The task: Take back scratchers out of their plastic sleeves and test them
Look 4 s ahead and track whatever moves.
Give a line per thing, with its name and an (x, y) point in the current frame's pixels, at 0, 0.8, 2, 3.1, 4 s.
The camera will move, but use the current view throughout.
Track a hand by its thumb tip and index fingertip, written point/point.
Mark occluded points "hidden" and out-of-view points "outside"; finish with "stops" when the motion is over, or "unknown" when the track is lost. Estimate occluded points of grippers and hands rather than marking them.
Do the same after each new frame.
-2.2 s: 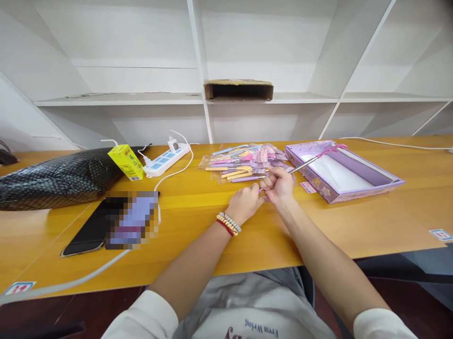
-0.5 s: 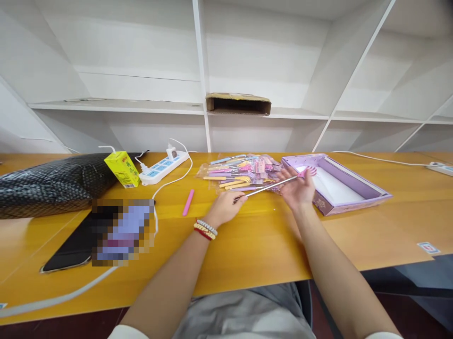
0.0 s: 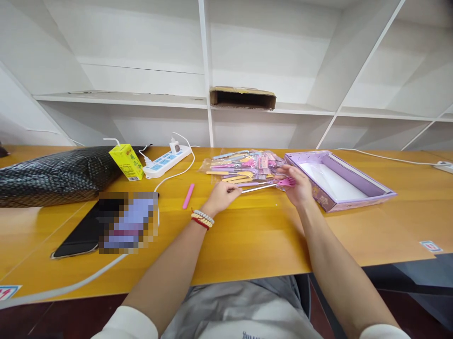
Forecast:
pink telescopic back scratcher: (265, 186) (257, 199) (202, 193) stops
yellow telescopic back scratcher: hidden hidden (246, 180) (257, 172) (267, 184)
clear plastic sleeve: hidden hidden (252, 180) (262, 171) (274, 177)
left hand: (244, 190)/(239, 200) (256, 207)/(253, 212) (230, 190)/(227, 185) (233, 187)/(226, 179) (257, 208)/(250, 209)
right hand: (288, 171)/(285, 168) (269, 180)/(271, 172) (259, 186)/(258, 177) (293, 167)/(298, 170) (286, 167)/(277, 169)

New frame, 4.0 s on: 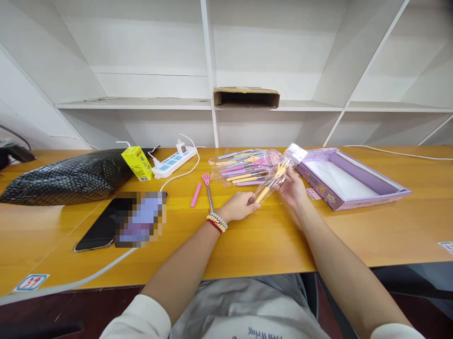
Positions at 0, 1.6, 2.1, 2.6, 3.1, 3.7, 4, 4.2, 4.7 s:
yellow telescopic back scratcher: (271, 183) (276, 179) (275, 178) (263, 172) (254, 173) (249, 168) (244, 172) (243, 180) (240, 173)
clear plastic sleeve: (277, 175) (290, 164) (290, 169) (282, 166) (311, 166) (290, 175) (282, 194) (272, 201) (246, 225)
small pink paper label: (295, 153) (321, 136) (324, 152) (316, 155) (351, 168) (313, 153) (278, 150) (254, 160) (252, 177)
left hand: (261, 206)/(254, 207) (259, 204)/(256, 190) (255, 194)/(256, 190) (238, 184)/(239, 179) (235, 183)/(234, 181) (240, 186)/(237, 190) (240, 191)/(236, 195) (242, 195)/(236, 196) (252, 185)/(249, 189)
right hand: (290, 165)/(281, 168) (288, 168)/(292, 173) (289, 167)/(292, 169) (290, 166)/(289, 171) (320, 164)/(313, 168) (304, 164)/(301, 166) (280, 180)/(274, 171) (266, 185)/(264, 186) (257, 195)/(252, 198)

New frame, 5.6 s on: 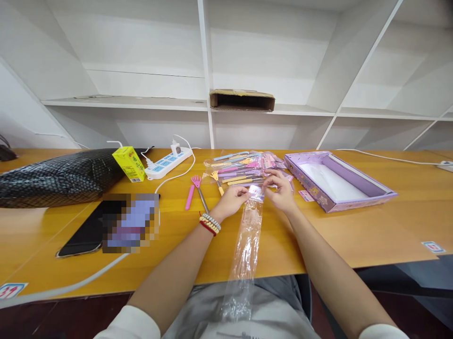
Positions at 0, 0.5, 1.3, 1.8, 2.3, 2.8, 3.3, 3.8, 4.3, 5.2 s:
clear plastic sleeve: (246, 247) (244, 252) (242, 253) (243, 254) (262, 224) (308, 185) (338, 172) (325, 181) stops
small pink paper label: (256, 193) (255, 195) (298, 182) (302, 194) stops
left hand: (254, 195)/(250, 199) (252, 196)/(250, 200) (252, 199)/(251, 202) (252, 200)/(252, 203) (241, 181)/(239, 184) (223, 175)/(222, 174) (227, 178)/(226, 177) (230, 183)/(230, 180) (218, 181)/(218, 182) (227, 187)/(221, 190)
right hand: (264, 188)/(264, 188) (258, 191)/(257, 190) (301, 178)/(299, 179) (313, 182)/(313, 184) (260, 199)/(258, 200) (305, 159)/(308, 153) (348, 156)/(355, 145) (327, 184)/(327, 179) (318, 163)/(316, 161) (245, 197)/(245, 198)

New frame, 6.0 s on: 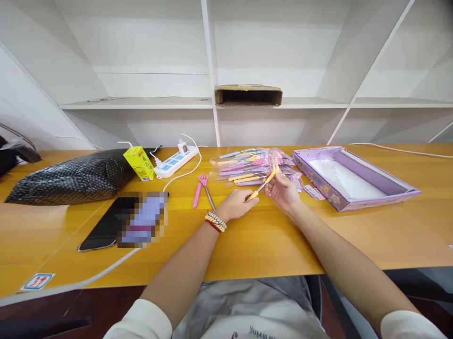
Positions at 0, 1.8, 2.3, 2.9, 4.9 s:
yellow telescopic back scratcher: (263, 185) (279, 172) (266, 173) (266, 175) (301, 164)
left hand: (257, 199)/(250, 205) (201, 168)/(195, 182) (170, 168)/(172, 177) (156, 171)/(157, 180) (191, 170)/(196, 167)
right hand: (275, 174)/(269, 176) (361, 153)/(357, 161) (369, 153)/(351, 161) (402, 159)/(396, 167) outside/(437, 165)

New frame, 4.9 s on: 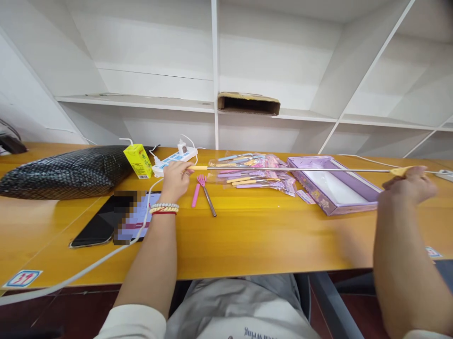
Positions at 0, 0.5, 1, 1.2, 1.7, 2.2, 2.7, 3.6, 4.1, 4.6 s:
yellow telescopic back scratcher: (297, 169) (275, 171) (253, 177) (254, 180) (255, 183) (262, 185) (278, 178) (335, 167) (329, 154) (315, 159)
left hand: (193, 170)/(198, 168) (210, 175)/(213, 175) (236, 185)/(237, 182) (239, 189)/(239, 184) (239, 192)/(240, 188) (253, 195)/(251, 193) (247, 189)/(237, 193) (224, 173)/(218, 187) (249, 193)/(247, 196) (256, 202)/(250, 199)
right hand: (423, 164)/(410, 177) (353, 163)/(351, 177) (268, 167)/(268, 177) (268, 172)/(266, 177) (265, 176)/(262, 179) (264, 174)/(258, 184) (314, 160)/(300, 173) (394, 155)/(373, 157) (265, 168)/(263, 183) (267, 171)/(267, 188)

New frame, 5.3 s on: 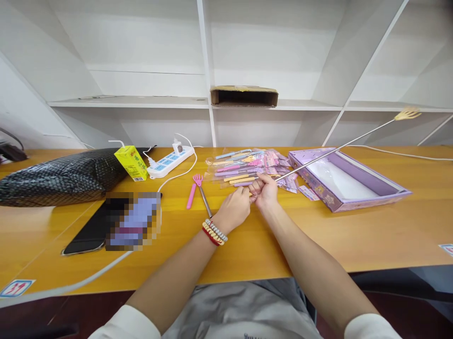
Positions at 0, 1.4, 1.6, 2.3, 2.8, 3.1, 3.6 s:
yellow telescopic back scratcher: (329, 153) (338, 144) (341, 150) (330, 140) (345, 141) (349, 147) (356, 142)
left hand: (251, 198)/(249, 198) (255, 199)/(246, 197) (257, 199)/(244, 200) (254, 200)/(248, 194) (259, 199)/(245, 203) (266, 198)/(246, 205) (262, 204)/(247, 210)
right hand: (257, 173)/(266, 184) (256, 176)/(268, 185) (260, 176)/(271, 185) (264, 177)/(267, 185) (261, 175)/(272, 186) (281, 167)/(284, 183) (312, 155)/(313, 172)

